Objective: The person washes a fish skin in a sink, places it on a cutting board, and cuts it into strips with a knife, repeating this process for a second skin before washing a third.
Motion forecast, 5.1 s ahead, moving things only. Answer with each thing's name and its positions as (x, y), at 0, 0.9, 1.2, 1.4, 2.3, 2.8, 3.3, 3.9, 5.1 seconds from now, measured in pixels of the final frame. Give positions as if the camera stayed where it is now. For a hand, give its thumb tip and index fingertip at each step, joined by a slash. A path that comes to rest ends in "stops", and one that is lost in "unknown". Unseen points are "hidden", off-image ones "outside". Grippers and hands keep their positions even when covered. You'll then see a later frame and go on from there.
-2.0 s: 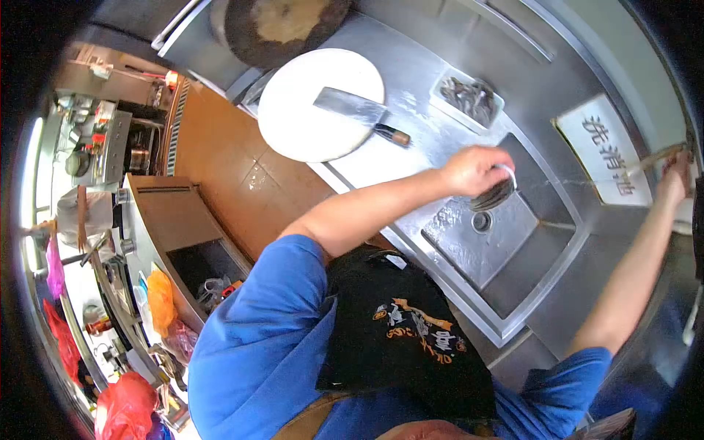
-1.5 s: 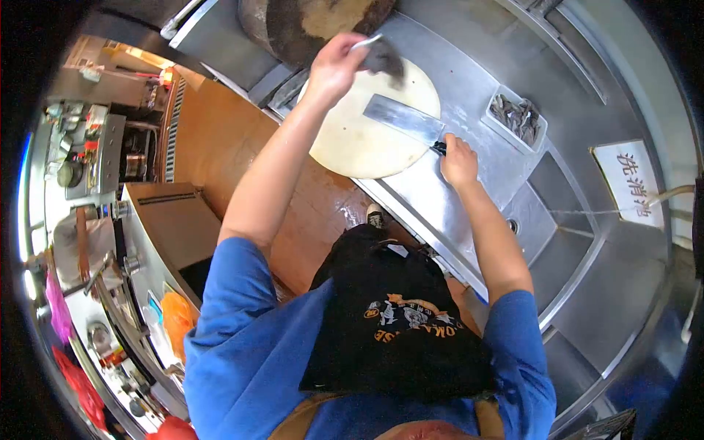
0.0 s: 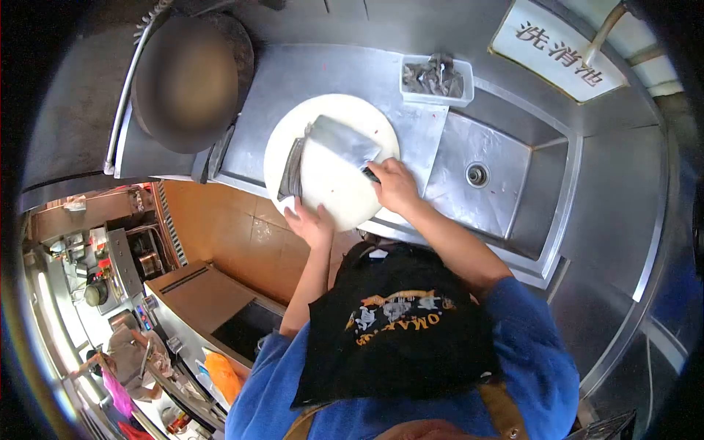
clear plastic container: (437, 81) (451, 99) (505, 170) (504, 179) (493, 171) (492, 169) (490, 170) (487, 170) (494, 161)
bunch of dark grey fish skins: (433, 77) (449, 97) (503, 170) (503, 181) (480, 185) (487, 175) (487, 169) (481, 175) (407, 114)
left hand: (316, 206)/(295, 198) (455, 118)/(454, 125) (492, 181)/(489, 186) (487, 184)/(482, 187) (476, 185)/(471, 186) (481, 176)/(476, 179) (472, 179)/(467, 180) (472, 182)/(467, 182) (487, 171)/(477, 166)

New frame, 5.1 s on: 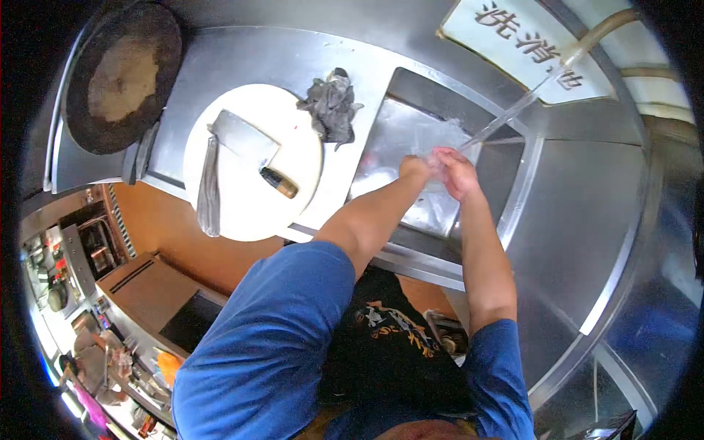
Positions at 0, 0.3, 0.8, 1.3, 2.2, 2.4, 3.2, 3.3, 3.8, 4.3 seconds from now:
steel cleaver: (251, 146) (251, 146) (251, 146) (251, 146) (356, 199) (298, 175) (427, 263) (394, 263) (456, 283) (381, 171)
clear plastic container: (437, 156) (438, 165) (468, 205) (176, 119) (173, 140) stops
long grey and white fish skin: (209, 187) (209, 187) (209, 187) (209, 187) (216, 193) (202, 193) (246, 178) (246, 178) (245, 168) (213, 157)
left hand: (426, 168)/(415, 161) (427, 178)/(419, 173) (434, 212)/(443, 221) (159, 148)/(155, 135) (210, 165)/(210, 163) (185, 169)/(190, 160) (198, 199)/(202, 197) (204, 194)/(205, 190) (229, 177)/(223, 182) (194, 159)/(185, 165)

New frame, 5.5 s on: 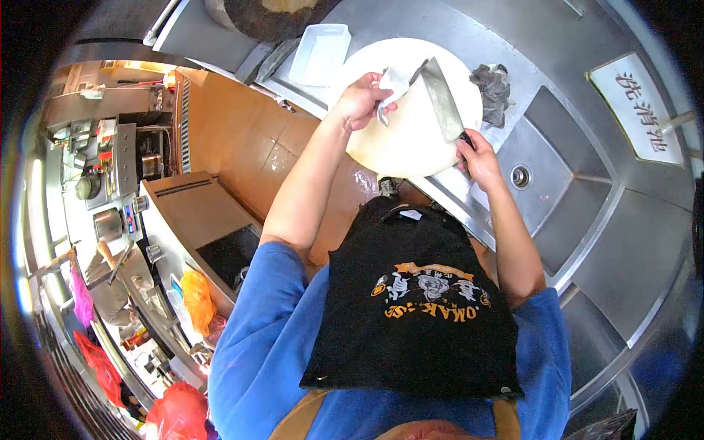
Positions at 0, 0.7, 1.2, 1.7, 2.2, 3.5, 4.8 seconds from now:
steel cleaver: (443, 103) (468, 147) (350, 121) (386, 138) (460, 165) (475, 157) (369, 127)
long grey and white fish skin: (396, 86) (395, 110) (390, 104) (392, 106) (377, 95) (404, 118) (352, 37)
small fish skin scrap: hidden hidden hidden hidden (253, 37) (330, 37) (330, 37)
left hand: (391, 89)/(390, 80) (359, 135)/(356, 124) (358, 141)/(356, 136) (353, 142)/(348, 140) (249, 38)/(244, 41) (378, 131)/(375, 119) (357, 9)/outside
right hand: (459, 142)/(458, 135) (475, 181)/(475, 183) (393, 152)/(368, 122) (436, 166)/(404, 143) (484, 206)/(484, 174) (485, 197)/(484, 182) (372, 167)/(378, 160)

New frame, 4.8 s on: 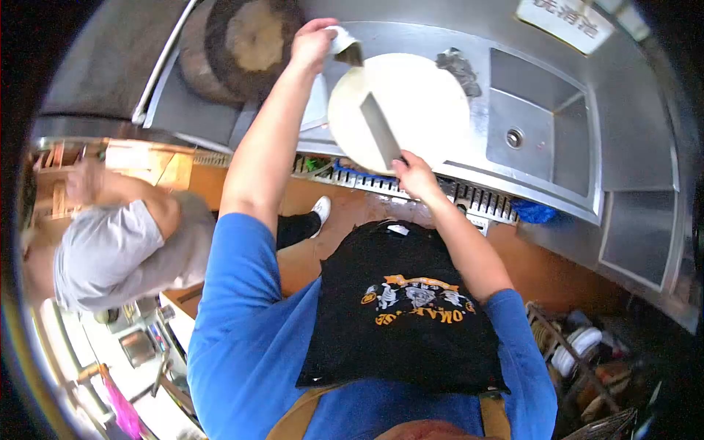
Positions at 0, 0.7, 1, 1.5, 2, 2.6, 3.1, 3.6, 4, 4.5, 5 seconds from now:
steel cleaver: (382, 132) (542, 196) (549, 181) (575, 182) (422, 96) (383, 67) (389, 67) (396, 84) (387, 78) (400, 102) (381, 95)
long grey and white fish skin: (347, 46) (404, 59) (407, 110) (387, 126) (383, 115) (387, 115) (387, 114) (384, 117) (382, 118) (378, 121) (378, 125)
left hand: (336, 30)/(336, 22) (375, 71)/(376, 57) (374, 134)/(373, 124) (355, 158)/(356, 152) (404, 109)/(404, 103) (404, 111)/(404, 104) (404, 109)/(404, 104) (402, 111)/(401, 107) (400, 113)/(399, 110) (400, 116)/(399, 112) (401, 120)/(399, 115)
right hand: (400, 165)/(401, 159) (556, 210)/(551, 215) (563, 194)/(560, 200) (581, 203)/(584, 195) (448, 109)/(444, 98) (415, 84)/(413, 82) (417, 86)/(416, 84) (426, 96)/(424, 93) (420, 99)/(419, 94) (428, 115)/(426, 106) (413, 111)/(414, 104)

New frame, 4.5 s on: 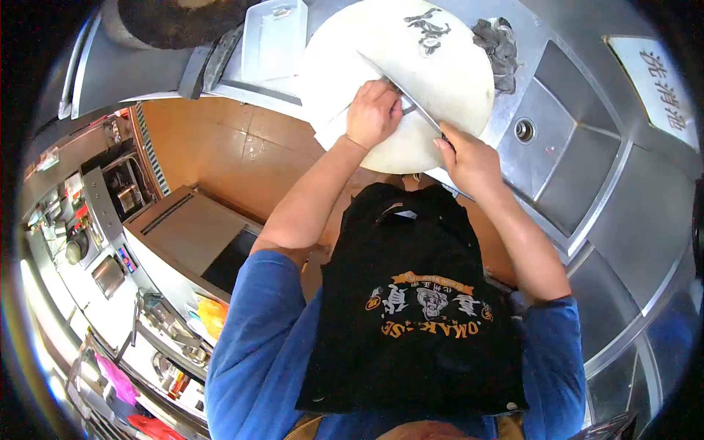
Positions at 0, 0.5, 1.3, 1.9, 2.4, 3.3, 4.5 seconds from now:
steel cleaver: (403, 93) (378, 72) (434, 61) (400, 19) (406, 21) (381, 30) (393, 79)
long grey and white fish skin: (363, 115) (361, 120) (395, 88) (392, 88) (387, 89) (383, 97) (371, 103)
left hand: (397, 103)/(397, 98) (396, 109)/(396, 103) (414, 89)/(415, 80) (413, 85)/(414, 78) (409, 85)/(410, 79) (405, 91)/(406, 85) (393, 96)/(395, 89)
right hand: (436, 130)/(438, 110) (417, 111)/(421, 96) (470, 113)/(468, 103) (433, 53)/(436, 47) (437, 59)/(438, 48) (419, 61)/(423, 54) (430, 114)/(433, 97)

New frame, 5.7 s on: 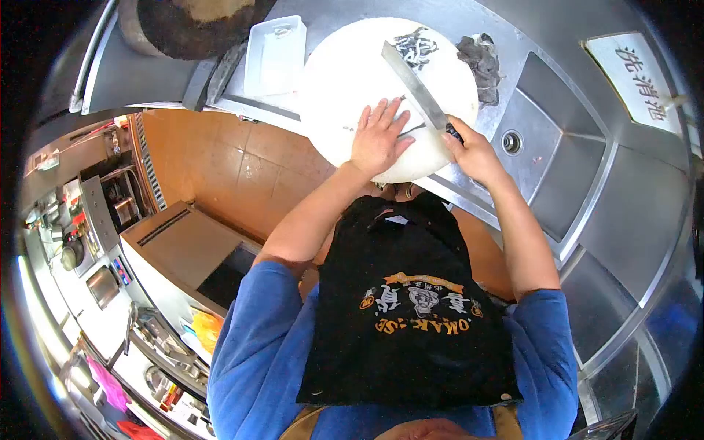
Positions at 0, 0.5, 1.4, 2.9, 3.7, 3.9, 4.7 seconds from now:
steel cleaver: (416, 88) (395, 88) (378, 78) (381, 115) (376, 115) (358, 80) (347, 85)
long grey and white fish skin: (387, 130) (388, 127) (382, 131) (374, 135) (369, 137) (372, 138) (365, 138)
left hand: (406, 135)/(404, 118) (407, 125)/(409, 119) (401, 131)/(402, 126) (383, 133)/(385, 126) (377, 136)/(378, 130) (376, 138)/(378, 132) (372, 142)/(372, 137)
right hand: (444, 134)/(445, 121) (427, 126)/(431, 120) (414, 114)/(417, 103) (412, 141)/(417, 125) (405, 144)/(411, 129) (393, 118)/(400, 104) (385, 126)/(390, 111)

